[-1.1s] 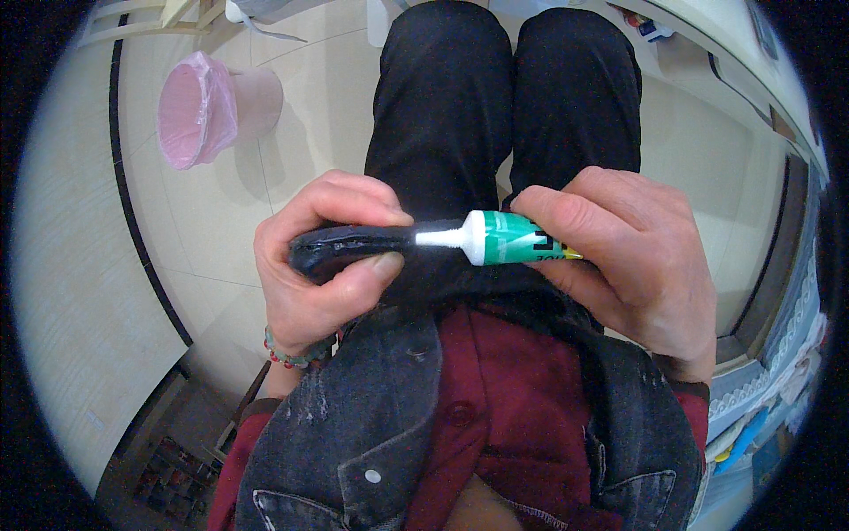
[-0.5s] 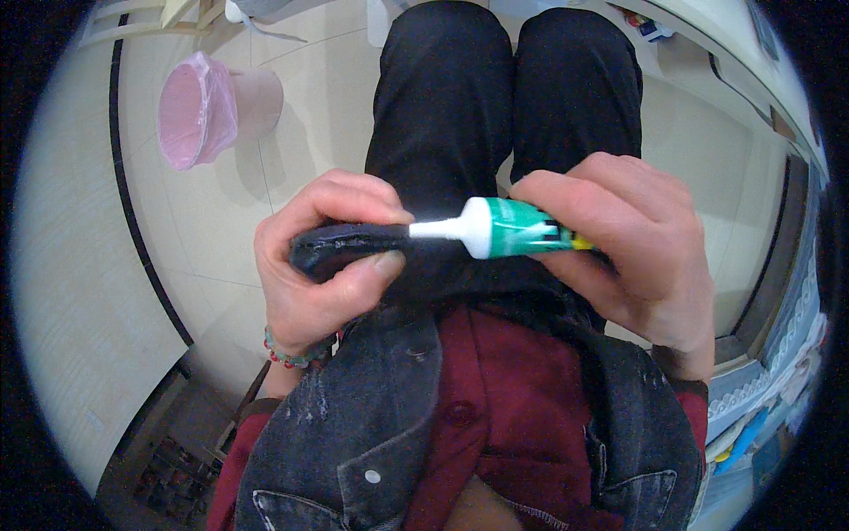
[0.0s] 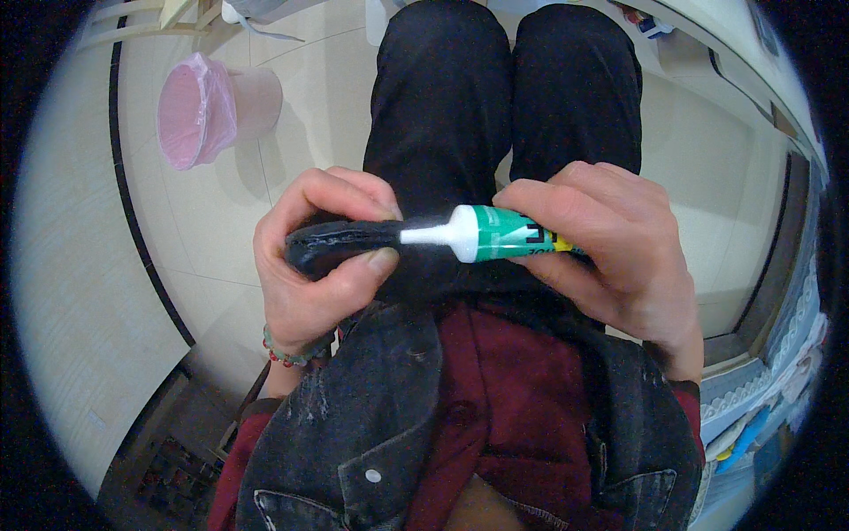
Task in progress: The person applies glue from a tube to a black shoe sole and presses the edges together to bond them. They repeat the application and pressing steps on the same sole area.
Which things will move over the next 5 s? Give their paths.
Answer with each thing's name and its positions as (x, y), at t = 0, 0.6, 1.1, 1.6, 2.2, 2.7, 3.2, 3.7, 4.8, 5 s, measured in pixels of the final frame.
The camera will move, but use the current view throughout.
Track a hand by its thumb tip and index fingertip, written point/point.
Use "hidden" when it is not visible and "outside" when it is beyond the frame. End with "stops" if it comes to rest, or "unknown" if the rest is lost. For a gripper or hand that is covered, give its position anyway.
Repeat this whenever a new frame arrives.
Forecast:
black shoe: (391, 251) (393, 249) (398, 246) (402, 246) (406, 240) (404, 248) (417, 259) (406, 277) (405, 268) (377, 270)
green glue tube: (497, 234) (497, 232) (503, 230) (505, 229) (587, 181) (578, 186) (574, 215) (596, 227) (659, 191) (729, 124)
left hand: (386, 261)/(373, 215) (385, 261)/(373, 216) (388, 259)/(375, 214) (385, 256)/(375, 208) (375, 248)/(375, 203) (376, 254)/(375, 211) (397, 256)/(392, 206) (376, 278)/(375, 209) (337, 269)/(335, 213) (297, 280)/(286, 210)
right hand: (532, 261)/(516, 206) (531, 258)/(518, 203) (540, 256)/(523, 201) (540, 250)/(525, 197) (563, 212)/(555, 166) (532, 229)/(533, 175) (530, 239)/(525, 210) (537, 251)/(539, 218) (629, 218)/(636, 158) (705, 123)/(704, 86)

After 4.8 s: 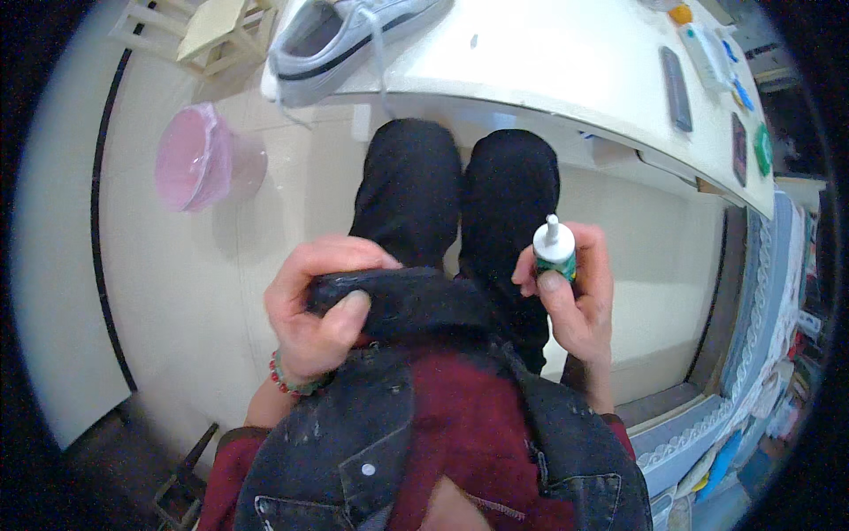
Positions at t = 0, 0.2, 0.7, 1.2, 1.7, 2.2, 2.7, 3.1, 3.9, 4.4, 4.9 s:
black shoe: (402, 300) (388, 298) (360, 307) (360, 293) (371, 291) (397, 293) (401, 301) (406, 304) (407, 303) (409, 293) (407, 282)
green glue tube: (554, 255) (610, 205) (606, 62) (609, 81) stops
left hand: (359, 299)/(363, 263) (336, 300)/(337, 256) (315, 311)/(316, 266) (336, 290)/(345, 245) (365, 307)/(357, 266) (387, 312)/(390, 270) (395, 315)/(396, 282) (403, 315)/(401, 287) (398, 315)/(396, 282) (402, 305)/(397, 276) (396, 294)/(388, 266)
right hand: (537, 274)/(541, 238) (592, 209)/(595, 184) (605, 71)/(611, 60) (459, 285)/(472, 223) (398, 307)/(402, 267) (418, 306)/(434, 274) (418, 315)/(427, 283) (421, 317)/(433, 289) (418, 317)/(427, 290) (418, 307)/(427, 280) (417, 295)/(422, 266)

